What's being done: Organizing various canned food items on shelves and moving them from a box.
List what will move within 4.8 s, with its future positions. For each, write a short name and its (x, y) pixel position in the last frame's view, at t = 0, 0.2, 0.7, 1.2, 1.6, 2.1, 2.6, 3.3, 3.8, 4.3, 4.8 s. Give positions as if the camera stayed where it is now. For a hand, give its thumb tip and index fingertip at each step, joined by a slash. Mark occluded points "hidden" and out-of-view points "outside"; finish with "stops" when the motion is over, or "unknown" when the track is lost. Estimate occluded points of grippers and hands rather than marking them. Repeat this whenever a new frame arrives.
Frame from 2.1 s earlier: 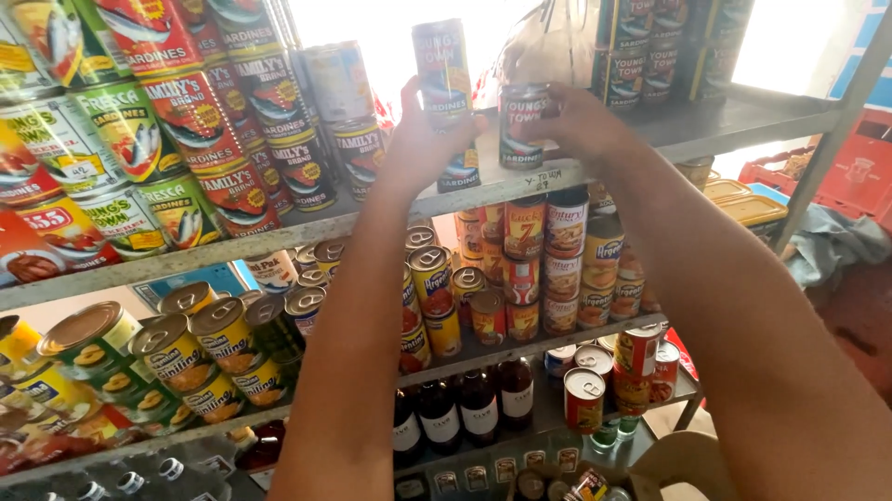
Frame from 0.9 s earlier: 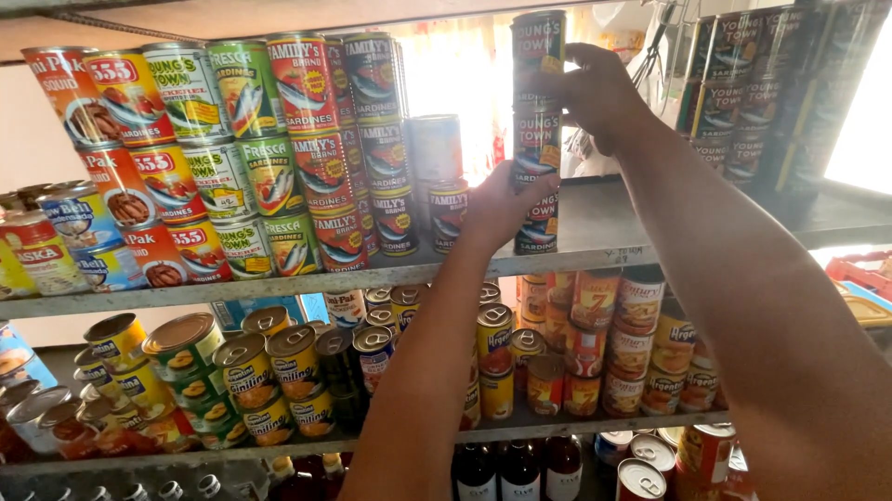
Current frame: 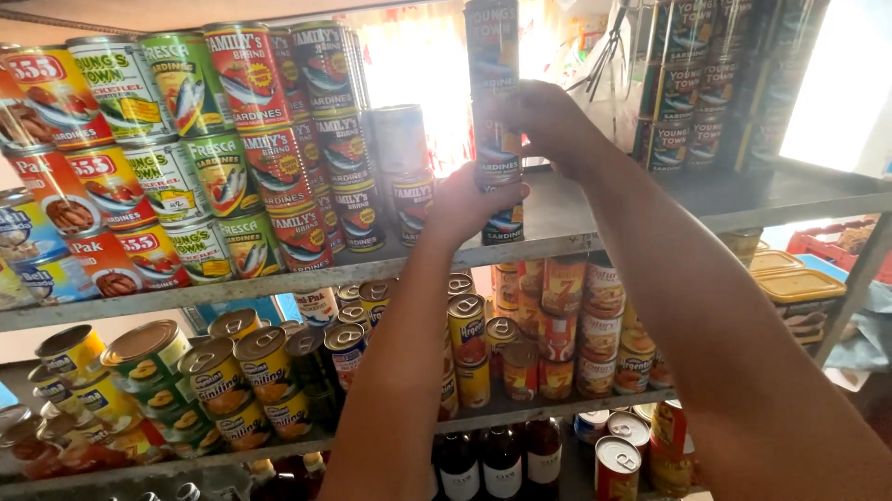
dark Young's Town sardine can: (502, 217) (500, 214) (531, 207) (629, 182) (679, 168) (693, 162) (704, 154) (713, 154) (726, 156) hidden hidden
dark Young's Town sardine can: (498, 142) (496, 136) (528, 133) (637, 110) (692, 100) (703, 101) (716, 91) (724, 92) (740, 96) hidden hidden
dark Young's Town sardine can: (492, 49) (492, 45) (527, 45) (647, 28) (710, 24) (718, 28) (733, 16) (743, 16) (752, 47) hidden hidden
left hand: (526, 192)/(509, 181) (521, 202)/(505, 183) (546, 221)/(544, 188) (644, 199)/(630, 177) (691, 187)/(670, 167) (699, 182)/(668, 160) (700, 163)/(678, 152) (702, 153)/(685, 148) (703, 180)/(684, 152) (696, 227)/(683, 233) (609, 498)/(605, 485)
right hand: (495, 114)/(486, 111) (500, 176)/(496, 157) (547, 204)/(531, 182) (642, 185)/(635, 170) (690, 174)/(687, 157) (708, 161)/(718, 151) (725, 150)/(737, 151) (741, 147)/(743, 149) (753, 137)/(762, 147) (752, 225)/(752, 218) (639, 494)/(636, 488)

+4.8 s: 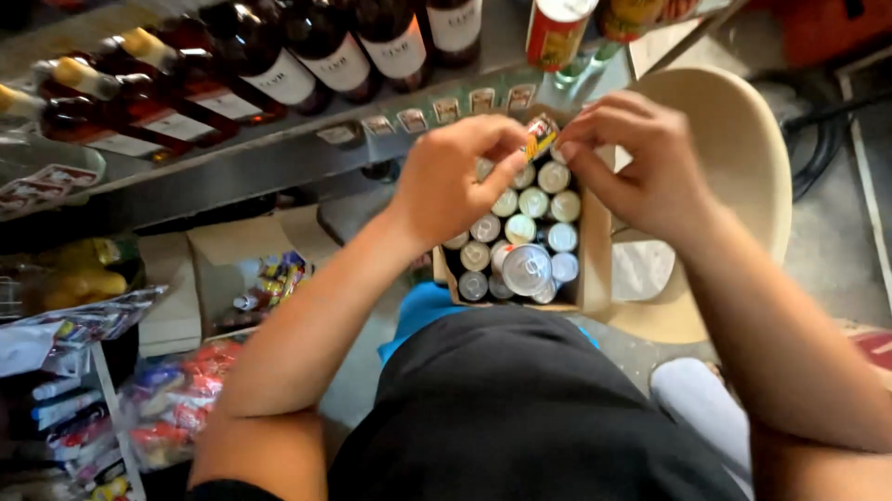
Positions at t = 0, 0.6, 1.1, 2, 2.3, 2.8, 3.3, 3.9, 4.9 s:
large red-orange pull-tab can: (524, 269) (524, 269) (520, 250) (551, 79) (566, 75) (601, 61) outside outside hidden
red and yellow pull-tab can: (557, 31) (557, 31) (557, 31) (557, 31) (557, 31) outside outside outside outside
dark Young's Town sardine can: (538, 136) (538, 136) (538, 136) (501, 152) (502, 170) stops
left hand: (523, 160)/(522, 143) (473, 244)/(491, 227) (498, 267)/(507, 229) (499, 183)/(479, 147) (515, 63)/(506, 15) (540, 9)/outside (511, 5)/outside (498, 1)/outside outside
right hand: (569, 152)/(567, 144) (556, 248)/(538, 216) (516, 281)/(518, 222) (530, 120)/(573, 61) (540, 108)/(587, 62) (567, 97)/(617, 53) (560, 4)/outside outside outside

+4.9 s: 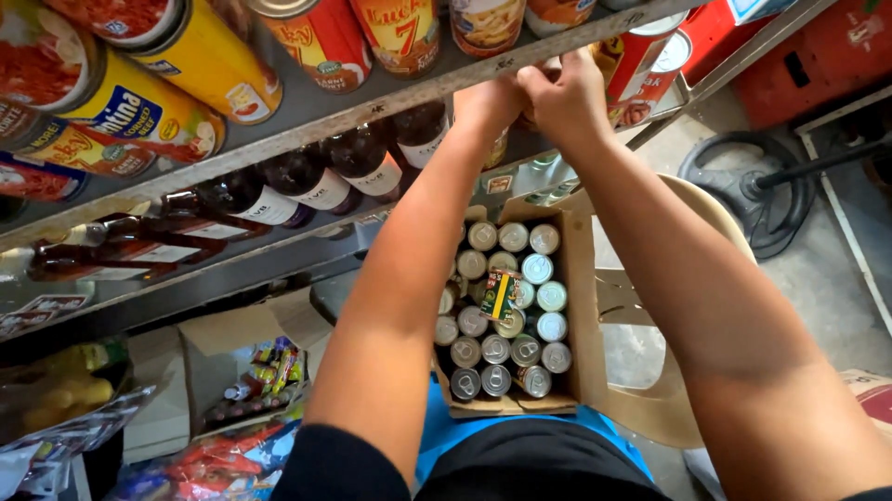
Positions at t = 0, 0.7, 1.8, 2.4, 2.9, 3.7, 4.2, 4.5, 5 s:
large red-orange pull-tab can: hidden (473, 116) (467, 207) stops
red and yellow pull-tab can: (496, 145) hidden (474, 230) stops
dark Young's Town sardine can: (499, 294) (499, 294) (499, 294) (491, 295) (521, 296) (446, 37) hidden outside hidden
left hand: (524, 72)/(509, 54) (485, 122)/(452, 98) (485, 266)/(482, 252) (504, 315)/(478, 286) (532, 327)/(499, 272) unknown
right hand: (524, 67)/(538, 42) (480, 126)/(495, 79) (530, 237)/(540, 207) (525, 337)/(528, 309) (522, 327)/(516, 287) unknown

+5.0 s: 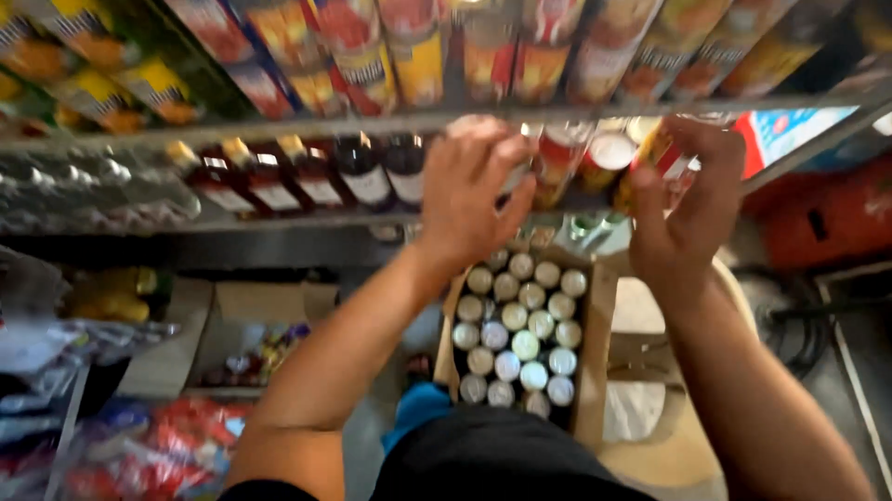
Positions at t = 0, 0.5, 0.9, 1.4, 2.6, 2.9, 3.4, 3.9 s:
dark Young's Town sardine can: hidden hidden hidden (530, 394) (555, 295) (747, 45) outside outside
left hand: (528, 176)/(528, 141) (494, 369)/(489, 347) (496, 395)/(496, 374) (502, 402)/(510, 360) (546, 309)/(536, 268) (686, 109)/outside outside outside
right hand: (646, 161)/(676, 126) (548, 350)/(549, 336) (525, 401)/(528, 365) (530, 406)/(526, 374) (538, 326)/(540, 298) (648, 139)/(684, 71) outside outside

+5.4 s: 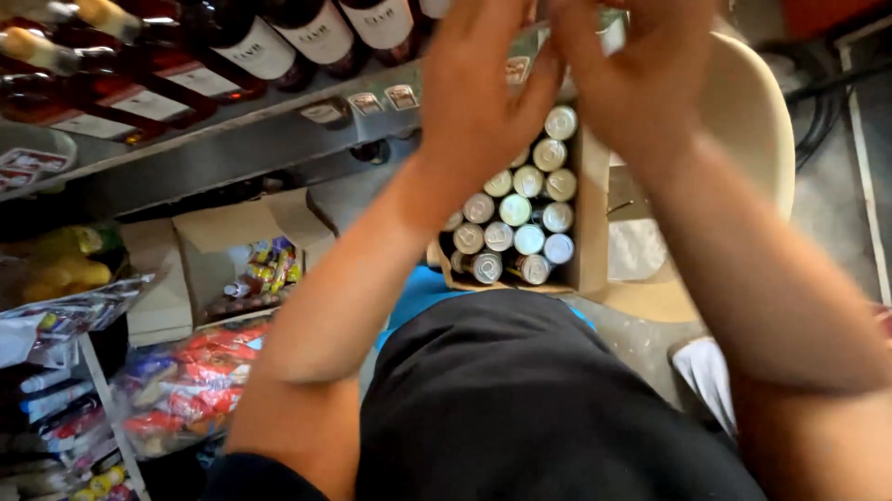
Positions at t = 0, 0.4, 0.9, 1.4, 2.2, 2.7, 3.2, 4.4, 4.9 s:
green can with gold lid: hidden hidden hidden (508, 223) (536, 225) (526, 219) (508, 227) hidden hidden
dark Young's Town sardine can: hidden hidden hidden hidden hidden (480, 238) (483, 250) (513, 66) hidden
left hand: (550, 46)/(537, 0) (529, 221)/(525, 199) (523, 236)/(523, 203) (503, 227)/(498, 195) (493, 254)/(505, 246) (479, 256)/(477, 219) (479, 250)/(478, 218) (489, 87)/outside unknown
right hand: (560, 36)/(558, 35) (540, 202)/(539, 195) (542, 247)/(535, 224) (525, 252)/(515, 213) (516, 244)/(537, 204) (508, 238)/(531, 203) (503, 242)/(511, 205) (569, 128)/(463, 23) unknown

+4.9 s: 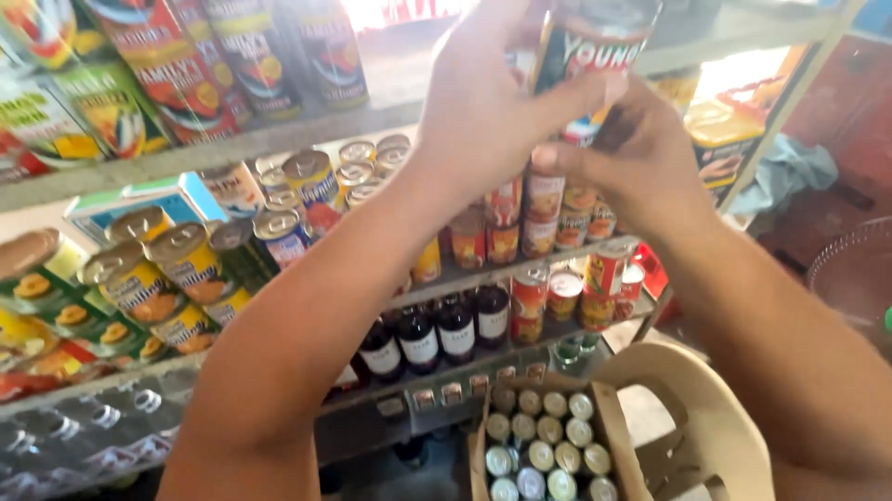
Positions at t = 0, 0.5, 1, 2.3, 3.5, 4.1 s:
dark Young's Town sardine can: hidden (488, 51) (489, 62) (495, 54) (614, 10) (627, 2)
dark Young's Town sardine can: (588, 67) outside outside hidden hidden hidden
left hand: (606, 85)/(583, 22) outside outside (506, 67)/(499, 37) (621, 24)/outside (630, 18)/outside
right hand: (542, 158)/(555, 110) outside outside (509, 43)/(515, 15) (623, 4)/outside outside

